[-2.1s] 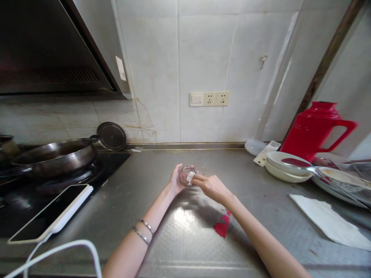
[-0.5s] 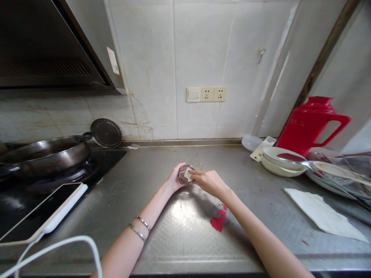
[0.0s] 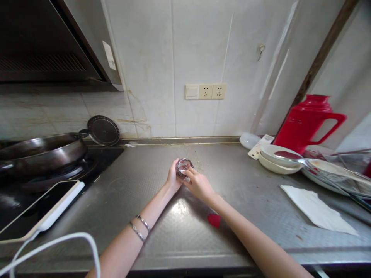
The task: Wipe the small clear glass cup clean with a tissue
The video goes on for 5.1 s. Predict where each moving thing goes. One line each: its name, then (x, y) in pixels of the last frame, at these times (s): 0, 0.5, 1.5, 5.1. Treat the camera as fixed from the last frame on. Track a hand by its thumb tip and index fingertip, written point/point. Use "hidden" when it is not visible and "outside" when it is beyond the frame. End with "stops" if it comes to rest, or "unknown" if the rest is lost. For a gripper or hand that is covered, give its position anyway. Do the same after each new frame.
small folded white tissue: (183, 172) (184, 174) (184, 172) (181, 164)
left hand: (179, 160)/(185, 161) (177, 161)/(184, 163) (179, 159)/(185, 163) (183, 165)/(191, 171)
right hand: (184, 180)/(181, 175) (192, 178)/(186, 178) (182, 179)/(181, 175) (190, 168)/(180, 167)

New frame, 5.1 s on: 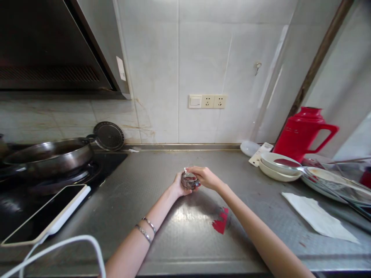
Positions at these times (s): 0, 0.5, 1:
small clear glass cup: (190, 180) (188, 177) (182, 174)
left hand: (188, 171)/(195, 177) (186, 170)/(194, 172) (180, 169)/(187, 168)

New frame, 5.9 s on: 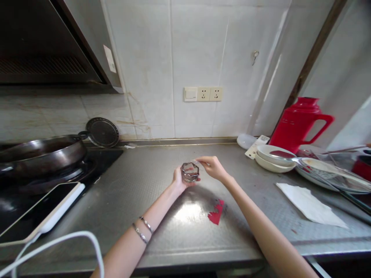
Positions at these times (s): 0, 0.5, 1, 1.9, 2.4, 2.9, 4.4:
small clear glass cup: (190, 172) (184, 170) (183, 170) (188, 174) (188, 173) hidden (192, 161)
small folded white tissue: (195, 161) (189, 166) (192, 164) (184, 169) (186, 169) (191, 164) (200, 161)
right hand: (200, 162)/(193, 163) (197, 168)/(187, 169) (198, 165)/(191, 167) (192, 170)/(184, 171) (193, 171)/(185, 172) (197, 165)/(191, 165) (193, 161)/(199, 164)

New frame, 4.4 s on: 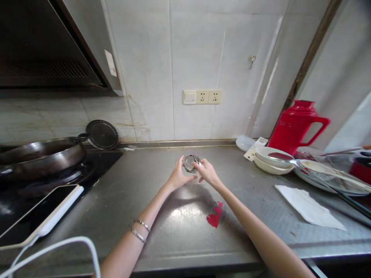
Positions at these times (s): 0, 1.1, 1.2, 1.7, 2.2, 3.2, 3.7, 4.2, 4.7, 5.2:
small clear glass cup: (191, 164) (187, 169) stops
small folded white tissue: (199, 163) (201, 159) (202, 157) (187, 162) (192, 162) (186, 161) (187, 161) stops
left hand: (193, 177)/(184, 157) (192, 180)/(186, 161) (192, 181)/(187, 162) (192, 183)/(190, 164) (192, 183)/(190, 164) (185, 181)/(186, 162) (187, 181)/(186, 162) (188, 181)/(186, 162) stops
right hand: (193, 163)/(199, 166) (200, 157)/(202, 154) (199, 158)/(203, 155) (194, 167)/(188, 165) (195, 164)/(190, 164) (193, 168)/(185, 164) (194, 168)/(186, 163) (194, 168)/(187, 163) stops

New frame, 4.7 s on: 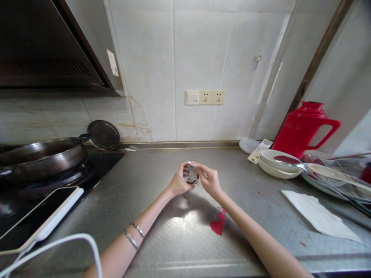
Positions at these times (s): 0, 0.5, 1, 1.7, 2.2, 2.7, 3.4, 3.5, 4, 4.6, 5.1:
small folded white tissue: (191, 163) (192, 164) (192, 164) (188, 169) (186, 173) (188, 169) (187, 171) (191, 164) (189, 167) (192, 164) (191, 164)
right hand: (197, 169)/(191, 165) (198, 168)/(193, 166) (199, 171)/(192, 167) (197, 176)/(186, 171) (196, 177)/(184, 172) (196, 177)/(186, 171) (196, 177)/(185, 172) (198, 172)/(191, 167) (196, 174)/(189, 168) (198, 172)/(190, 166) (198, 171)/(191, 166)

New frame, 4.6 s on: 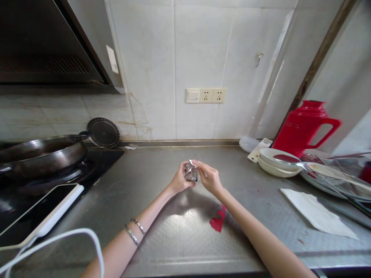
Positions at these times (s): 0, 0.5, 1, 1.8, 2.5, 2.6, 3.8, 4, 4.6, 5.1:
small folded white tissue: (192, 162) (191, 162) (184, 171) (192, 163) (191, 164) (189, 166) (190, 168) (185, 172) (187, 169) (189, 167)
left hand: (197, 185)/(191, 164) (197, 183)/(191, 164) (196, 179)/(191, 167) (198, 180)/(193, 165) (197, 178)/(192, 164) (197, 178)/(192, 165) (195, 175)/(190, 164) (194, 178)/(189, 166) (194, 176)/(188, 165) (194, 171)/(194, 163)
right hand: (198, 170)/(190, 164) (198, 170)/(191, 164) (194, 176)/(184, 171) (198, 171)/(190, 165) (197, 172)/(189, 167) (197, 174)/(188, 168) (198, 175)/(186, 170) (195, 177)/(183, 173) (195, 177)/(185, 172) (197, 173)/(188, 168)

